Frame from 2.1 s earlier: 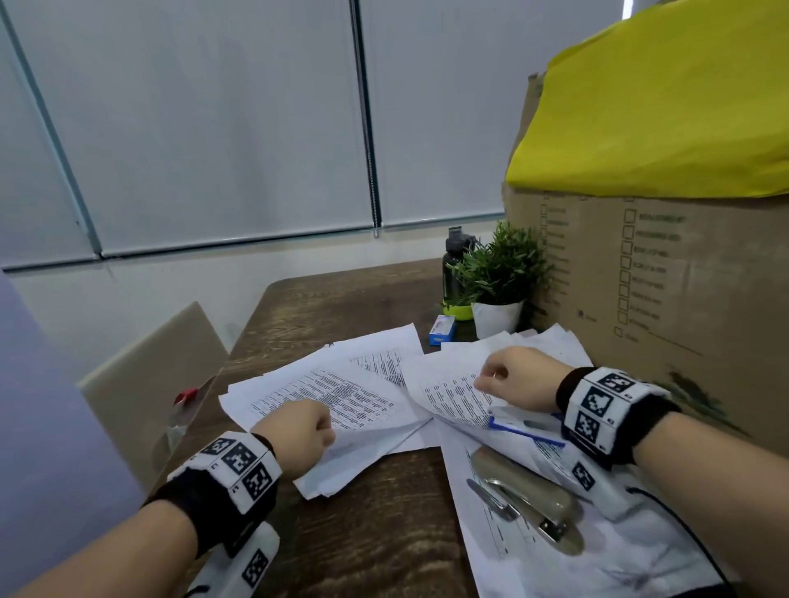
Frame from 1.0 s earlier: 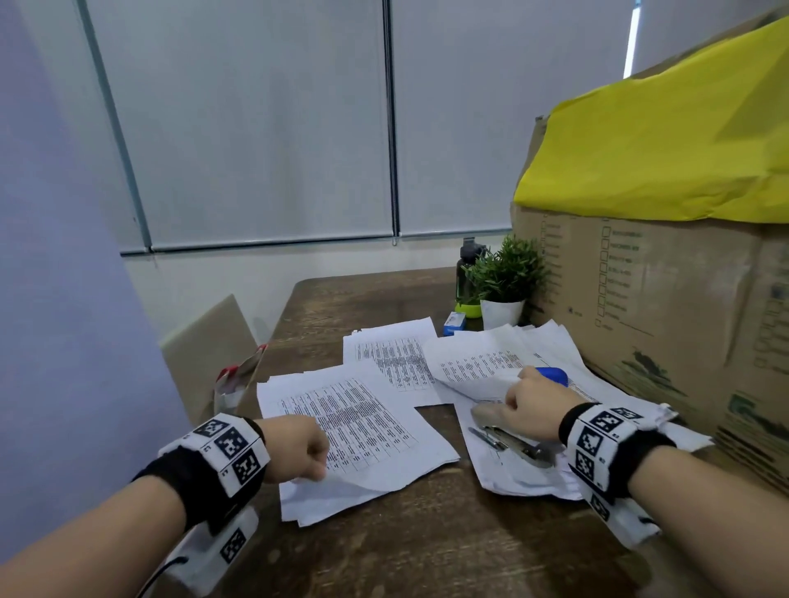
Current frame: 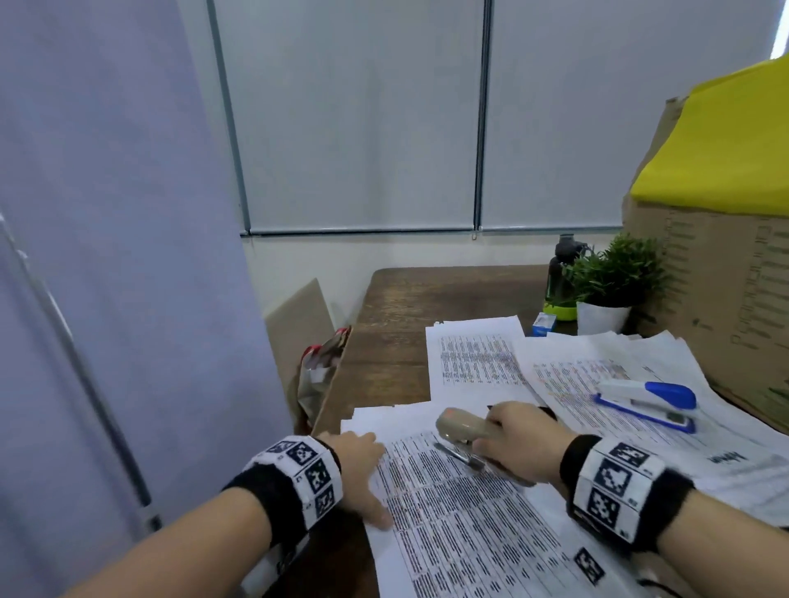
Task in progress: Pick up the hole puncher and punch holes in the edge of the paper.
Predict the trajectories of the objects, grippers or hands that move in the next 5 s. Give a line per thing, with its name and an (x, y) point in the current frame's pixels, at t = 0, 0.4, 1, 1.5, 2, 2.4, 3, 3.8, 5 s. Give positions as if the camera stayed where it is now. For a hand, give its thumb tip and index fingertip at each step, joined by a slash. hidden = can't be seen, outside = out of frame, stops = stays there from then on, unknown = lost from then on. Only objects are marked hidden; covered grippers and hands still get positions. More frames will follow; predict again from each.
beige metal stapler: (475, 440) (428, 435) (394, 407) (451, 431) (423, 414) (479, 422) (455, 412) (456, 413) (355, 391)
set of printed sheets: (462, 512) (433, 494) (409, 483) (434, 489) (430, 487) (444, 480) (452, 464) (457, 468) (385, 503)
left hand: (395, 519)/(386, 447) (382, 529)/(377, 434) (383, 531)/(384, 434) (410, 503)/(406, 428) (409, 504)/(408, 429) (436, 487)/(424, 423) (434, 494)/(440, 421) (432, 499)/(440, 419) (336, 415)/(348, 411)
right hand: (473, 439)/(490, 447) (420, 425)/(439, 439) (398, 396)/(405, 414) (432, 411)/(471, 438) (421, 401)/(432, 417) (462, 403)/(498, 431) (449, 402)/(462, 418) (453, 405)/(468, 418) (357, 412)/(357, 408)

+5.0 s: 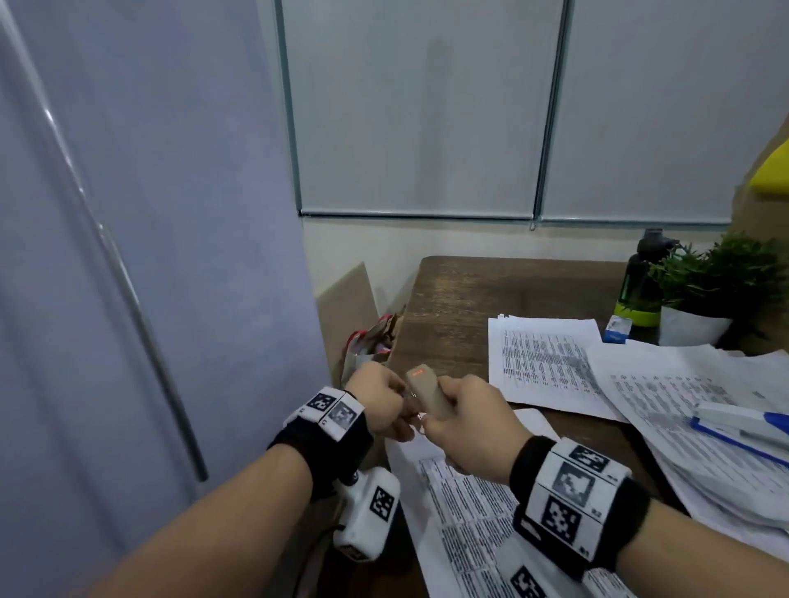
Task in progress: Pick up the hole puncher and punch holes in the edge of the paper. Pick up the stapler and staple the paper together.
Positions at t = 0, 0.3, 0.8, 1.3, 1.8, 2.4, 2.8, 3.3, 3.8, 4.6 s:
beige metal stapler: (430, 395) (354, 435) (428, 457) (684, 403) outside stops
blue and white stapler: (746, 430) (746, 430) (746, 430) (746, 430) (745, 427) (762, 315) (675, 411) (712, 382) (693, 366) outside
set of printed sheets: (471, 518) (471, 518) (471, 518) (542, 540) (596, 506) (590, 481) (577, 443) (631, 371) (598, 361) (580, 378)
left hand: (395, 412)/(409, 410) (338, 411)/(340, 422) (323, 438)/(317, 447) (443, 451)/(413, 427) (486, 425)/(466, 415) (474, 380)/(467, 367) (452, 310)/(440, 307) (556, 253)/(484, 234) (510, 251)/(474, 242) (471, 251)/(478, 236)
right hand: (424, 414)/(422, 409) (386, 434)/(378, 432) (461, 449)/(455, 462) (671, 404)/(660, 399) (745, 414)/(747, 396) (734, 336)/(732, 324) (632, 406)/(611, 385) (668, 383)/(650, 348) (652, 366)/(642, 338) (770, 145)/outside

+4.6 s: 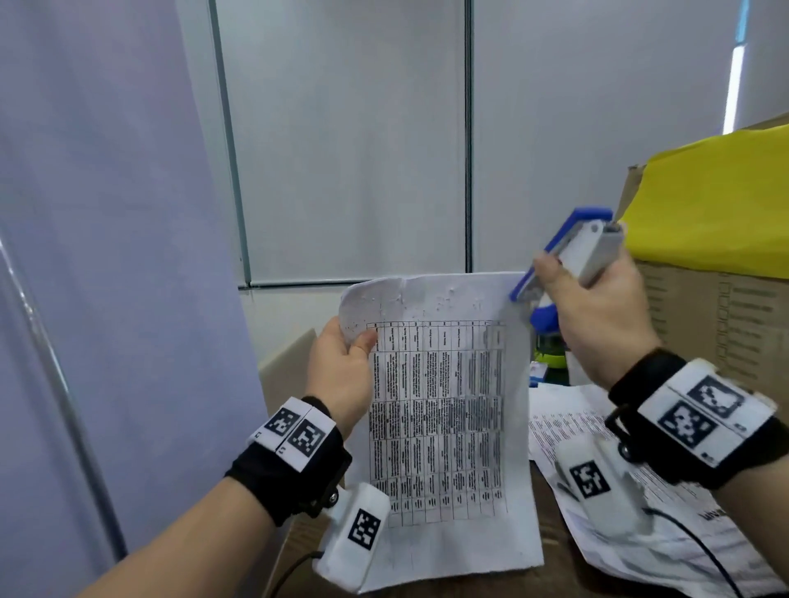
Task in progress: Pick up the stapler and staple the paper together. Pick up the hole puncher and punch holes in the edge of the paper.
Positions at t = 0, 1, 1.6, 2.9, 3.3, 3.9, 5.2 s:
beige metal stapler: (597, 487) (597, 487) hidden (577, 472) (570, 484) (527, 474) (381, 471)
blue and white stapler: (568, 266) (498, 294) (579, 429) (620, 447) stops
set of printed sheets: (438, 425) (398, 451) (492, 422) (577, 429) stops
set of printed sheets: (476, 406) (476, 406) hidden (454, 447) (444, 503) (434, 575) (406, 567)
left hand: (368, 329)/(373, 317) (338, 367)/(336, 353) (413, 363)/(420, 379) (412, 493)/(408, 496) (415, 542)/(397, 531) outside/(380, 535) outside/(382, 509)
right hand: (538, 252)/(555, 249) (476, 270)/(481, 275) (558, 421)/(559, 424) (584, 500)/(584, 461) (585, 495)/(583, 459) (547, 481)/(551, 470) (395, 468)/(396, 479)

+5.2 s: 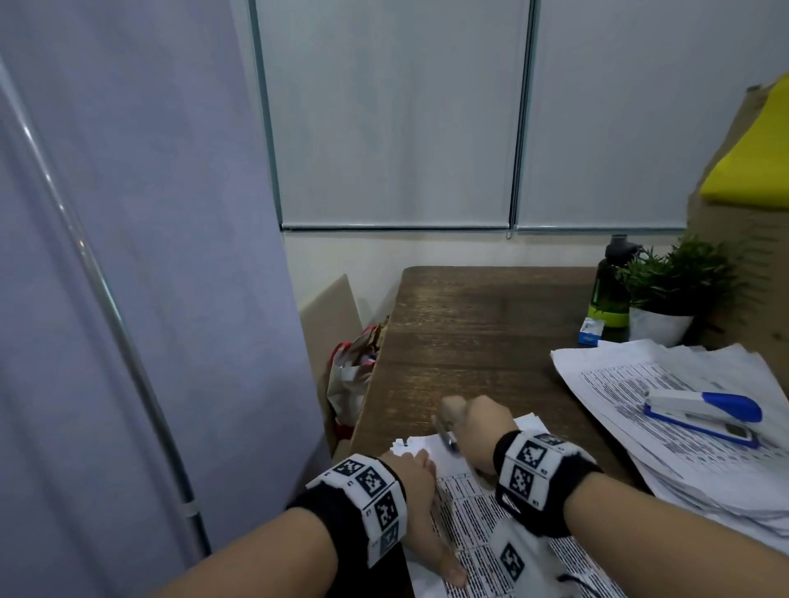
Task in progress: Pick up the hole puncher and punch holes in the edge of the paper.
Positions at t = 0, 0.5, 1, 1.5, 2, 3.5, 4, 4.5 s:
beige metal stapler: (451, 419) (516, 461) (474, 413) (547, 449) (540, 436) (367, 427) (386, 472) (526, 455)
set of printed sheets: (475, 518) (503, 521) (487, 512) (521, 511) (523, 504) (433, 520) (433, 520) (477, 536)
left hand: (456, 567)/(438, 456) (466, 550)/(449, 458) (464, 549)/(460, 457) (496, 534)/(494, 444) (489, 532)/(509, 450) (369, 438)/(373, 446) (315, 467)/(310, 476) (405, 463)/(377, 447)
right hand: (456, 417)/(455, 428) (512, 454)/(527, 469) (480, 414)/(483, 417) (533, 445)/(561, 461) (526, 424)/(550, 448) (377, 439)/(383, 439) (415, 467)/(400, 468) (533, 443)/(531, 450)

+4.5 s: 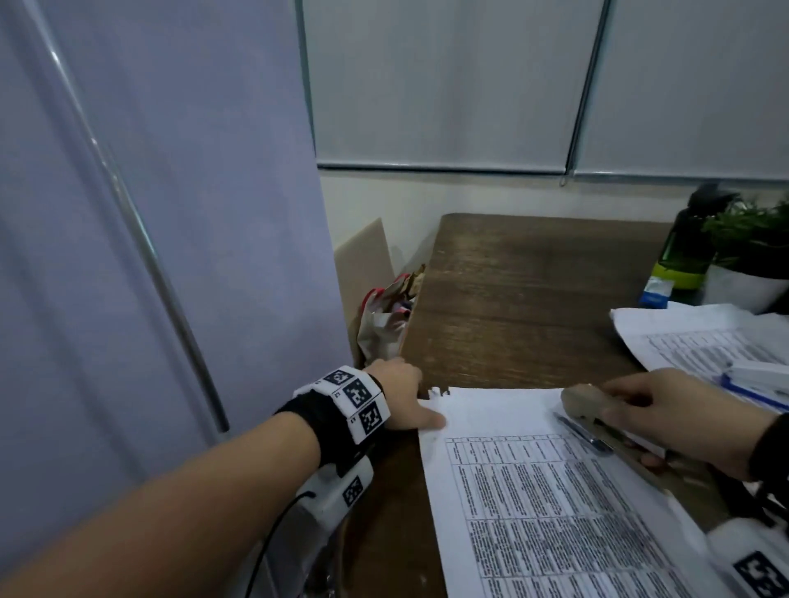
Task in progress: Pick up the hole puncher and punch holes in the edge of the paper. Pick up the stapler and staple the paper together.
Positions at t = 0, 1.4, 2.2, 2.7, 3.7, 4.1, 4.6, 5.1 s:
beige metal stapler: (602, 422) outside stops
blue and white stapler: (758, 385) outside (770, 280) (734, 331) outside outside (716, 456) (598, 408)
set of printed sheets: (542, 506) (638, 428) hidden outside hidden outside (568, 397) (506, 351)
left hand: (445, 414)/(414, 395) (479, 329)/(462, 319) (560, 114)/(506, 89) (532, 220)/(508, 200) (658, 236)/(654, 229) (564, 297)/(547, 304) (439, 325)/(442, 324) (406, 316)/(413, 314)
right hand: (598, 407)/(594, 414) outside outside/(753, 236) (743, 347)/(687, 300) outside outside (668, 423)/(686, 412) (574, 385)/(585, 361)

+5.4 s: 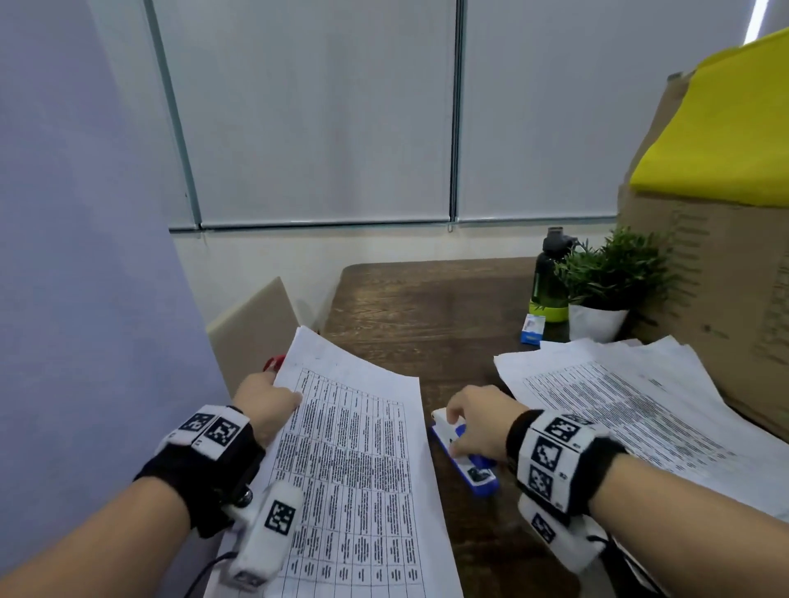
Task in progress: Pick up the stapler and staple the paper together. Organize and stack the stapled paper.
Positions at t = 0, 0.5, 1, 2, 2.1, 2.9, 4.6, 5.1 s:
blue and white stapler: (464, 451) (468, 392) hidden hidden hidden hidden hidden hidden
set of printed sheets: (351, 475) (380, 458) (504, 448) (506, 457) (507, 460) (505, 412) (429, 374) hidden
messy pile of printed papers: (653, 425) (653, 425) (697, 457) (687, 454) (687, 456) (713, 392) (569, 304) hidden
left hand: (292, 402)/(298, 395) (319, 390)/(324, 387) (438, 396)/(429, 395) (439, 411)/(435, 413) (436, 411)/(432, 413) (439, 347)/(433, 354) (327, 261)/(301, 278) unknown
right hand: (446, 451)/(450, 423) (514, 371)/(522, 364) (652, 427)/(707, 410) (660, 428)/(702, 417) (656, 429)/(694, 421) (674, 319)/(670, 297) (502, 409)/(507, 345) unknown

